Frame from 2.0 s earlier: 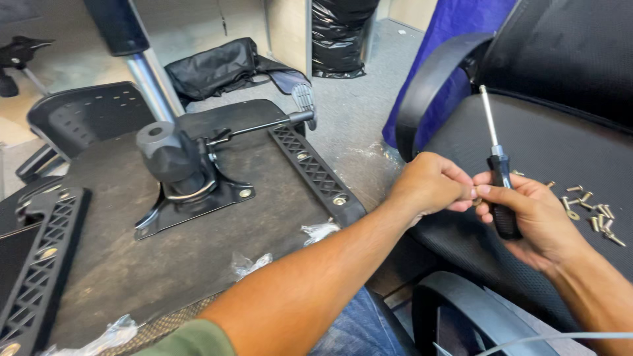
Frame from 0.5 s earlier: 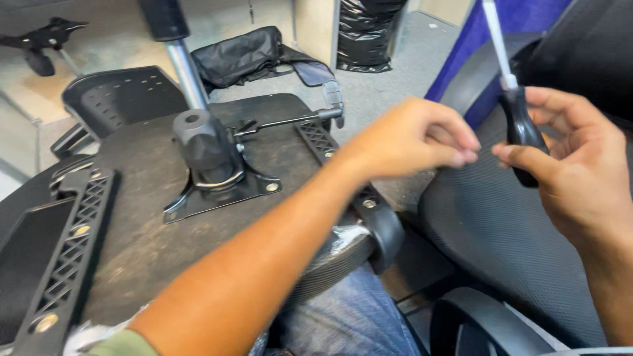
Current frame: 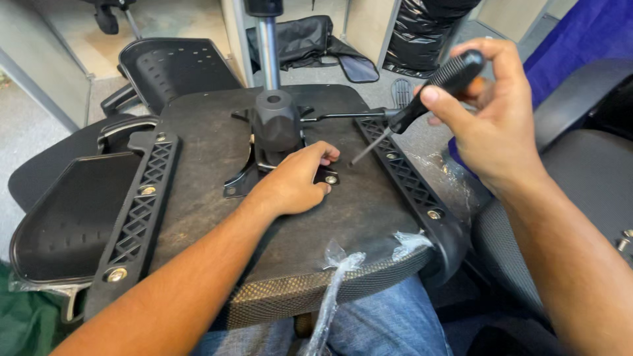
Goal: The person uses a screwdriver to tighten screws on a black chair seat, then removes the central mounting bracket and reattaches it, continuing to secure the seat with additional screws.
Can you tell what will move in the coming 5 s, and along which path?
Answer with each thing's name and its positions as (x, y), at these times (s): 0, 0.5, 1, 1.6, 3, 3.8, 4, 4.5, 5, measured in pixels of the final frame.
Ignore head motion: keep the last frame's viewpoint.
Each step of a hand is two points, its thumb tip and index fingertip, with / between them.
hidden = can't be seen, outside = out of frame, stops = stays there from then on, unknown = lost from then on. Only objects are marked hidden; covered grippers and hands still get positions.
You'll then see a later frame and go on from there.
black-handled screwdriver: (413, 111) (351, 104) (344, 104) (338, 106) (342, 105) (358, 108) (364, 110) (344, 105) (336, 107)
left hand: (332, 186)/(338, 156) (330, 184)/(328, 178) stops
right hand: (431, 97)/(462, 60) (348, 77)/(361, 25) (340, 78)/(349, 22) (345, 86)/(339, 32) (345, 40)/(347, 32) (378, 24)/(374, 46) (390, 23)/(388, 45) (358, 15)/(352, 33) (363, 10)/(345, 34)

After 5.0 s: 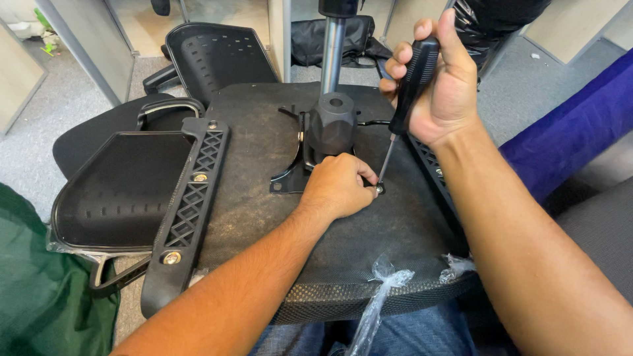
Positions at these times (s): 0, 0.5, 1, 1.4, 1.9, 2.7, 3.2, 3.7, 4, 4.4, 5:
right hand: (453, 16)/(426, 39) (457, 26)/(425, 28) (455, 29)/(424, 26) (440, 31)/(417, 27) (414, 40)/(402, 33) (459, 20)/(432, 41) (432, 15)/(422, 49) (446, 14)/(421, 42) (449, 14)/(416, 45) (440, 17)/(409, 44) (427, 22)/(413, 31)

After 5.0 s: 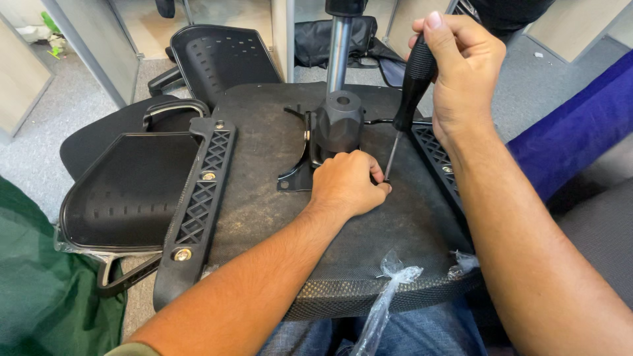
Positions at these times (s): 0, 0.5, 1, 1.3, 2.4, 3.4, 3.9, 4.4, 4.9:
black-handled screwdriver: (407, 108) (404, 109) (404, 109) (413, 109) (410, 113) (418, 108) (417, 112) (421, 109) (423, 106)
right hand: (431, 18)/(417, 27) (425, 20)/(418, 31) (436, 25)/(414, 27) (475, 17)/(435, 31) (439, 23)/(423, 44) (425, 36)/(425, 37) (437, 36)/(426, 39) (462, 33)/(441, 34) (473, 21)/(451, 32)

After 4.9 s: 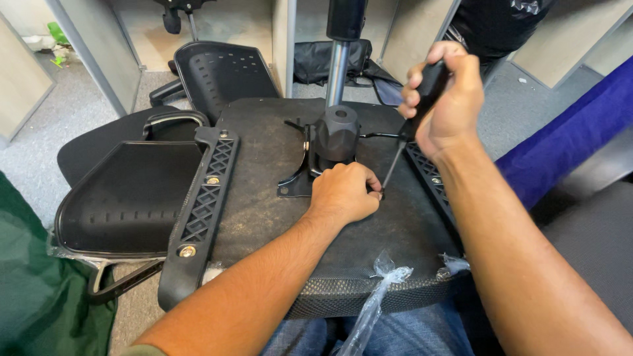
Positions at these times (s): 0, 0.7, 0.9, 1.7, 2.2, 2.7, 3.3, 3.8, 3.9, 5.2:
black-handled screwdriver: (412, 123) (436, 133) (434, 134) (431, 134) (421, 122) (413, 124) (406, 124) stops
right hand: (455, 50)/(437, 59) (478, 66)/(460, 69) (475, 65)/(455, 69) (467, 67)/(448, 70) (468, 51)/(447, 54) (458, 53)/(438, 56) (445, 52)/(425, 57) (444, 43)/(424, 62) (443, 46)/(423, 63) (434, 53)/(424, 67)

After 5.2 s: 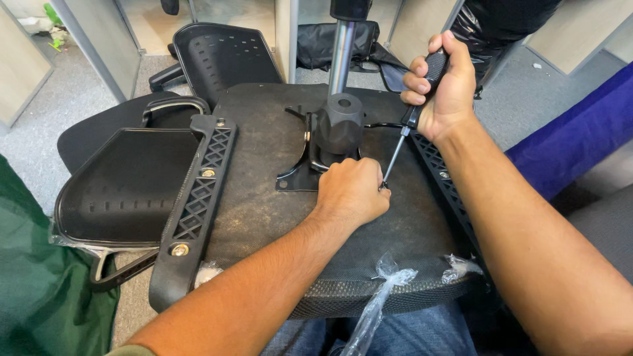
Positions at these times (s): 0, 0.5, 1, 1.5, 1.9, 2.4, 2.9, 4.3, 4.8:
black-handled screwdriver: (412, 115) (400, 111) (404, 112) (402, 112) (386, 112) (401, 114) (406, 114) (416, 115) (424, 116)
right hand: (449, 33)/(437, 49) (428, 27)/(412, 40) (439, 32)/(424, 37) (428, 30)/(417, 41) (399, 26)/(385, 40) (411, 24)/(402, 40) (426, 27)/(427, 43) (438, 32)/(428, 41) (481, 39)/(456, 40)

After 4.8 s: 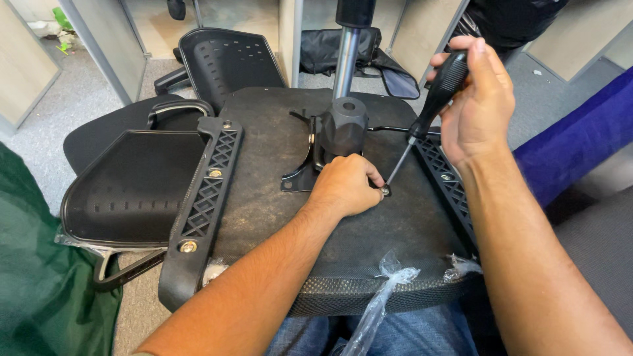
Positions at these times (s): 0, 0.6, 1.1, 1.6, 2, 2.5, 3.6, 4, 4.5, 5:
black-handled screwdriver: (424, 119) (419, 118) (417, 118) (415, 116) (422, 118) (409, 116) (416, 118) (420, 117) (410, 113) (406, 116)
left hand: (378, 195)/(380, 187) (380, 195)/(381, 188) (380, 195)/(381, 188) (380, 193)/(381, 188) (380, 192)/(381, 188) (384, 194)/(379, 187) (387, 194)/(382, 187) stops
right hand: (480, 46)/(456, 46) (470, 41)/(447, 50) (473, 34)/(444, 46) (463, 36)/(440, 42) (454, 40)/(444, 37) (458, 35)/(429, 42) (456, 37)/(434, 43) (473, 36)/(441, 50) (458, 35)/(432, 46) (450, 35)/(427, 39)

